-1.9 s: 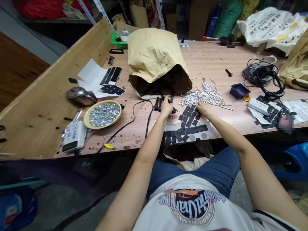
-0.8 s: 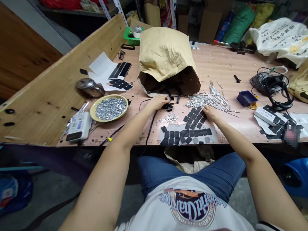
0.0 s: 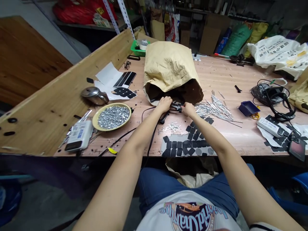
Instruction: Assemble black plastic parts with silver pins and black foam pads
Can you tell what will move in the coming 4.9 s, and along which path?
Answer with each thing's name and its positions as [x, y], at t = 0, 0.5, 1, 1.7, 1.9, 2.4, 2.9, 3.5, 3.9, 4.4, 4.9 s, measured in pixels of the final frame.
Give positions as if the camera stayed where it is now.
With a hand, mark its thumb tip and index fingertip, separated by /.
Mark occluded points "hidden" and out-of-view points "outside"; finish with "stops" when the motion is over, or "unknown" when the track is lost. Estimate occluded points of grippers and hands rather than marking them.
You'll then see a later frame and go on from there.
bunch of black plastic parts: [175, 107] [161, 101] [153, 97] [196, 134] [196, 133] [191, 133] [191, 134] [191, 132] [191, 135] [189, 144] [189, 153]
silver pin: [236, 124] [236, 124] [236, 124] [236, 124] [236, 124] [236, 124] [236, 124] [236, 124] [233, 125] [220, 150] [206, 156]
left hand: [170, 104]/[173, 104] [168, 103]/[165, 103] [165, 100]/[162, 100] [199, 139]/[199, 131] [199, 139]/[198, 131] [197, 135]/[194, 134] [199, 137]/[196, 131] [199, 137]/[194, 133] [198, 139]/[193, 134] [197, 141]/[194, 135] [193, 145]/[193, 141]
right hand: [182, 107]/[183, 108] [167, 108]/[166, 107] unknown

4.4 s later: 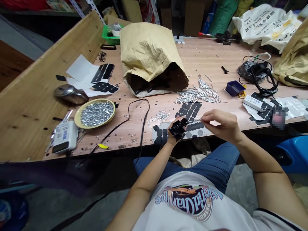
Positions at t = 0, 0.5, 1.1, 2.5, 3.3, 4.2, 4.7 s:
bunch of black plastic parts: [179, 129] [178, 135] [177, 134] [179, 126] [181, 129] stops
silver pin: [195, 122] [186, 131] [184, 126] hidden hidden hidden hidden
left hand: [187, 124]/[184, 120] [181, 128]/[182, 125] [186, 127]/[181, 124] [185, 125]/[183, 118] [183, 127]/[184, 122] [182, 128]/[185, 124] [184, 129]/[185, 123]
right hand: [202, 122]/[199, 124] [190, 134]/[184, 136] [189, 130]/[183, 132] [200, 112]/[200, 109] [199, 109]/[203, 107] [188, 134]/[184, 135] [187, 127]/[184, 122]

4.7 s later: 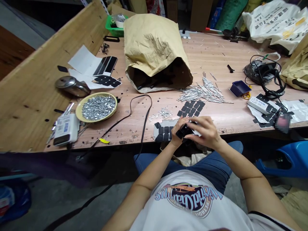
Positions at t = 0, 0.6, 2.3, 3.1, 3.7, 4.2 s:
bunch of black plastic parts: [185, 130] [183, 126] hidden [181, 124] [187, 120] [185, 120]
right hand: [190, 127]/[188, 121] [201, 96]/[203, 101] [192, 135]/[185, 134] [199, 99]/[195, 101] [194, 110]/[193, 98] [188, 119]/[185, 113]

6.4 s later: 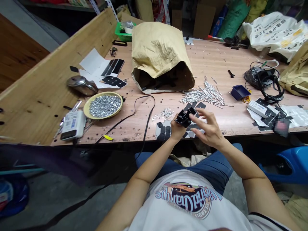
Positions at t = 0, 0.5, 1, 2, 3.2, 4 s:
bunch of black plastic parts: [185, 117] [198, 102] [200, 102] [198, 103] stops
black plastic part with silver pin: hidden hidden [213, 115] [206, 126] [194, 137] [192, 129]
left hand: [189, 120]/[185, 115] [205, 106]/[203, 104] [202, 102]/[196, 97] [177, 110]/[176, 111] [184, 126]/[184, 124] [185, 118]/[183, 119]
right hand: [193, 127]/[187, 117] [202, 101]/[203, 96] [213, 109]/[212, 104] [202, 124]/[200, 126] [188, 130]/[188, 134] [187, 125]/[189, 130]

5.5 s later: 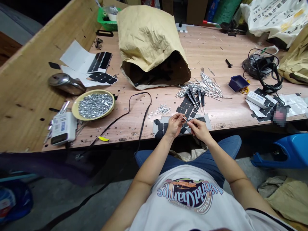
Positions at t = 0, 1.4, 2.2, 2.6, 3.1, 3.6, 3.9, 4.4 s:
black plastic part with silver pin: [203, 99] [203, 99] [200, 105] [199, 109] [183, 115] [186, 123] stops
left hand: [184, 115]/[183, 115] [170, 112]/[170, 115] [168, 109]/[170, 109] [170, 106]/[172, 107] [174, 107]/[170, 107] [177, 111]/[170, 104] [179, 111]/[172, 103] [181, 114]/[175, 104]
right hand: [185, 122]/[187, 127] [191, 130]/[187, 127] unknown

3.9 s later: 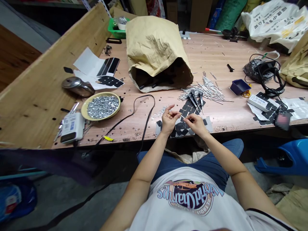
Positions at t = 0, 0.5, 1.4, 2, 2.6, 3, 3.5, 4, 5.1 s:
black plastic part with silver pin: [187, 122] [187, 123] [193, 128] [198, 126] [192, 128] [192, 129] [193, 131] [191, 133] hidden
left hand: [181, 114]/[174, 105] [183, 116]/[177, 106] [176, 113]/[174, 110] [176, 114]/[175, 112] [189, 124]/[187, 128] [187, 122]/[186, 124] [187, 122]/[184, 121] [188, 125]/[187, 128] [170, 104]/[169, 104]
right hand: [183, 119]/[186, 122] [182, 119]/[185, 123] [197, 128]/[194, 130] [199, 128]/[196, 130] [190, 128]/[188, 128] [191, 127]/[189, 129] [190, 128]/[190, 132] [189, 131]/[189, 135] [203, 106]/[201, 110]

